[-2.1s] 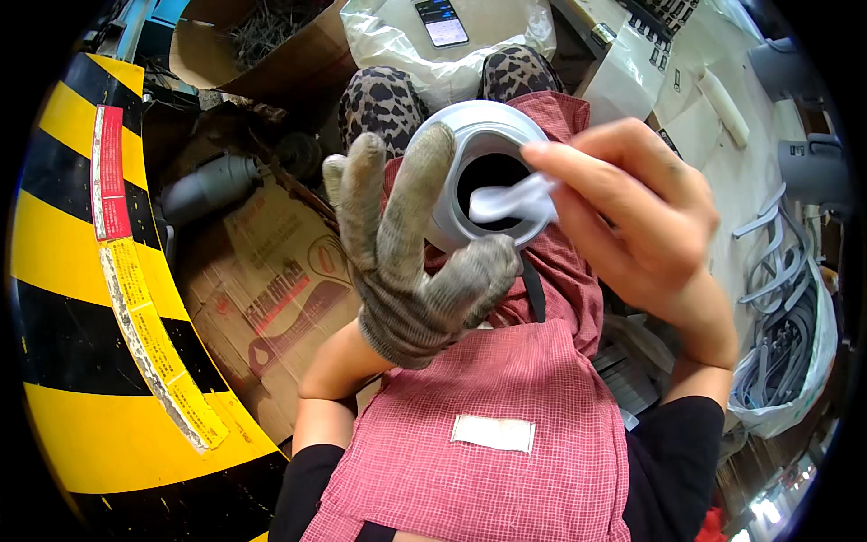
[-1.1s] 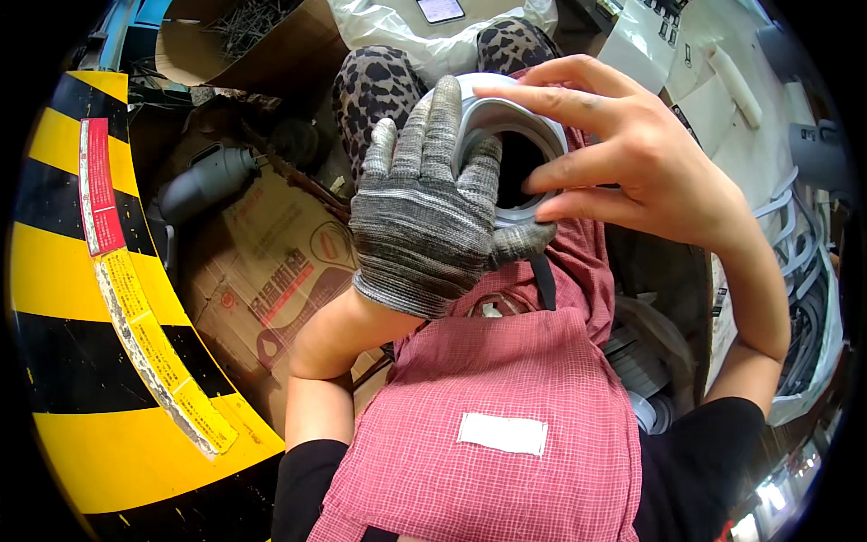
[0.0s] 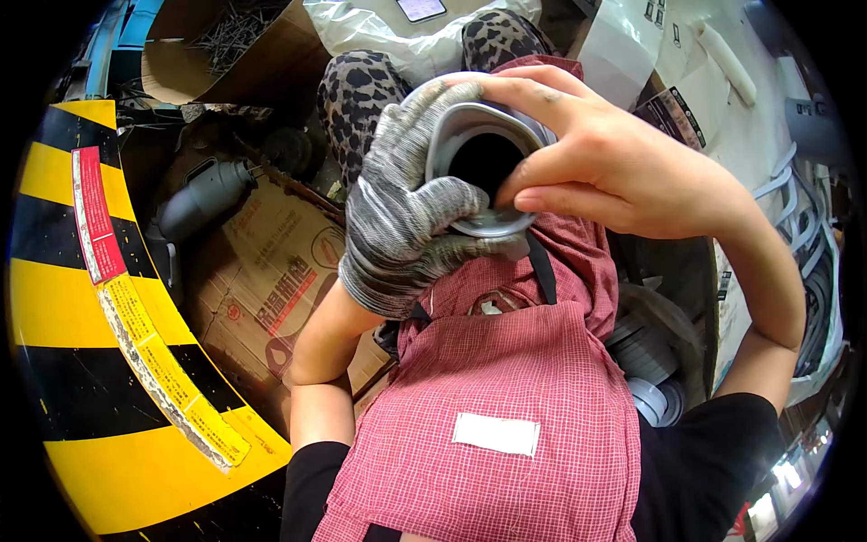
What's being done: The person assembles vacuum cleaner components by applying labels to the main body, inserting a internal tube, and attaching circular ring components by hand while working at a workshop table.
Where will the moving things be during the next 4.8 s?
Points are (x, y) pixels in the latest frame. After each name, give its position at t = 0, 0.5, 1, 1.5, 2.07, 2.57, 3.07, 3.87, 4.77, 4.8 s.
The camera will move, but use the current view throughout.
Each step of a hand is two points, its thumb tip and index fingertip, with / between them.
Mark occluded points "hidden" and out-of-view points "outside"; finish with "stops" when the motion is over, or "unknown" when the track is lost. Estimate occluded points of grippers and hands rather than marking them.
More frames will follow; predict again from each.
grey thermos body with side handle: (481, 160) (487, 162) (459, 164) (446, 169) (454, 150) (462, 167) (464, 161) (461, 155) (465, 138) (462, 137)
white sealing ring: (485, 163) (490, 162) (445, 173) hidden hidden hidden hidden hidden hidden hidden
black barcode label: hidden hidden hidden (692, 139) (707, 174) (523, 249) (500, 232) (546, 244) hidden hidden
small black and yellow sticker: hidden hidden hidden hidden hidden hidden hidden (652, 20) (639, 29) (630, 37)
left hand: (491, 191)/(476, 99) (525, 225)/(505, 184) (479, 213)/(452, 197) (352, 12)/(372, 12) (349, 70)/(336, 47) (496, 277)/(461, 213) (484, 247)/(505, 230) (363, 14)/(366, 4) (377, 72)/(373, 54) (380, 85)/(377, 68)
right hand: (530, 197)/(530, 185) (537, 195)/(518, 186) (538, 128)/(526, 50) (691, 132)/(714, 114) (703, 160)/(706, 155) (537, 224)/(527, 183) (533, 184)/(546, 136) (647, 5)/outside (664, 35)/(667, 31) (652, 43)/(655, 38)

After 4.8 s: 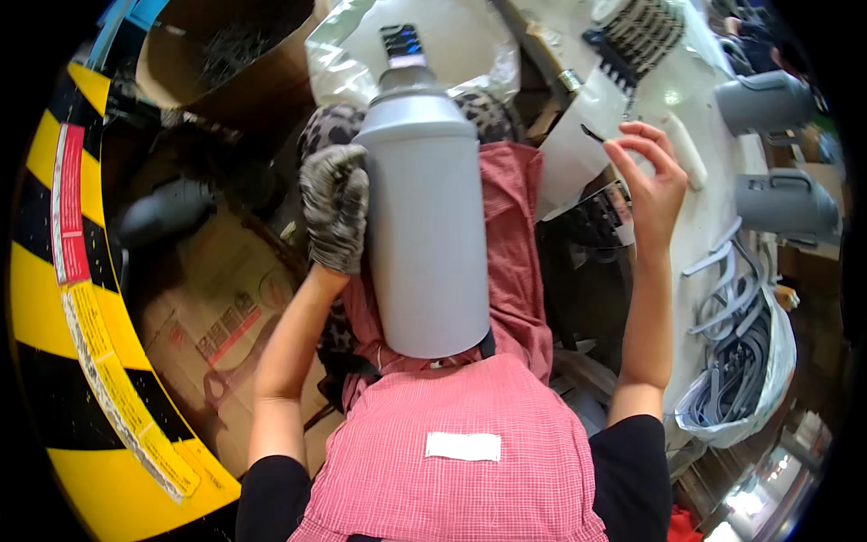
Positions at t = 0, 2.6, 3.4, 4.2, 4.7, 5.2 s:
grey thermos body with side handle: (425, 217) (343, 213) (267, 184) (385, 263) (413, 240) (337, 262)
round grey base cap: hidden hidden (467, 341) (587, 237) (588, 254) (464, 272)
left hand: (361, 157)/(361, 138) (254, 72)/(279, 51) (222, 259)/(204, 244) (209, 279)/(188, 266) (232, 228)/(216, 208) (132, 257)/(130, 193)
right hand: (611, 139)/(615, 134) (511, 410)/(524, 392) (491, 394)/(478, 356) (588, 304)/(596, 239) (672, 268)/(630, 147) (724, 253)/(725, 232)

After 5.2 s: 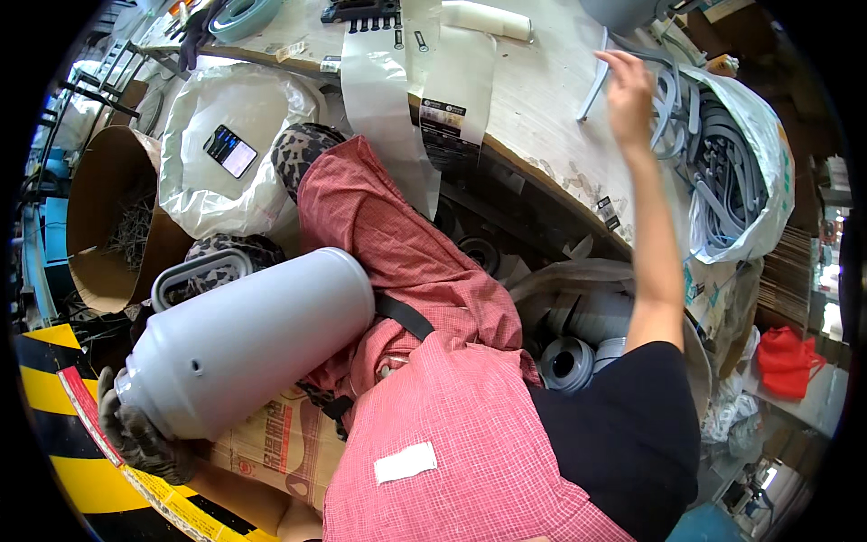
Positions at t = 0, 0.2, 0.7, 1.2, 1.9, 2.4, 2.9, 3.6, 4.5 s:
grey thermos body with side handle: (251, 341) (261, 328) (209, 431) (168, 454) (349, 361) (336, 378) (247, 220) outside hidden
grey thermos body with side handle: (165, 385) (165, 385) (165, 385) (165, 385) (165, 385) (165, 385) (165, 385) (165, 385) (186, 369)
round grey base cap: (352, 282) (369, 275) (296, 283) hidden hidden hidden (406, 350) outside hidden
grey U-shaped carrying handle: (634, 65) (640, 71) outside (220, 158) (196, 252) (177, 244) (331, 263) outside hidden
left hand: (127, 412)/(111, 380) (143, 398)/(123, 350) (292, 449)/(166, 411) (309, 427)/(192, 415) (258, 369)/(251, 337) (259, 418)/(227, 371) (188, 291)/(170, 262) (227, 349)/(224, 343) (173, 351)/(166, 351)
right hand: (605, 72)/(588, 52) (653, 87)/(639, 76) (566, 59)/(609, 10) (277, 199)/(291, 102) (365, 219)/(351, 142) (422, 250)/(355, 205) (275, 125)/(254, 148) outside (320, 195)/(311, 196)

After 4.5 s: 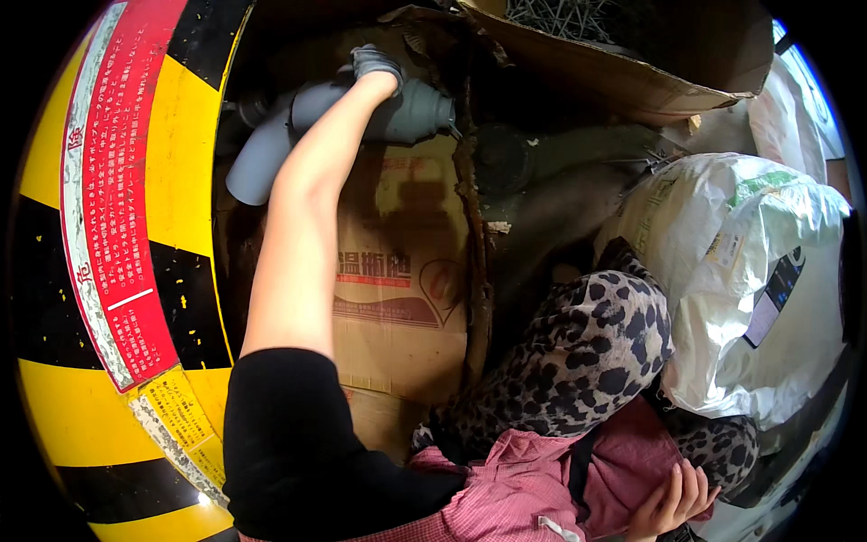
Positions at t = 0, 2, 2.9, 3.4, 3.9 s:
grey thermos body with side handle: (377, 111) hidden outside outside outside

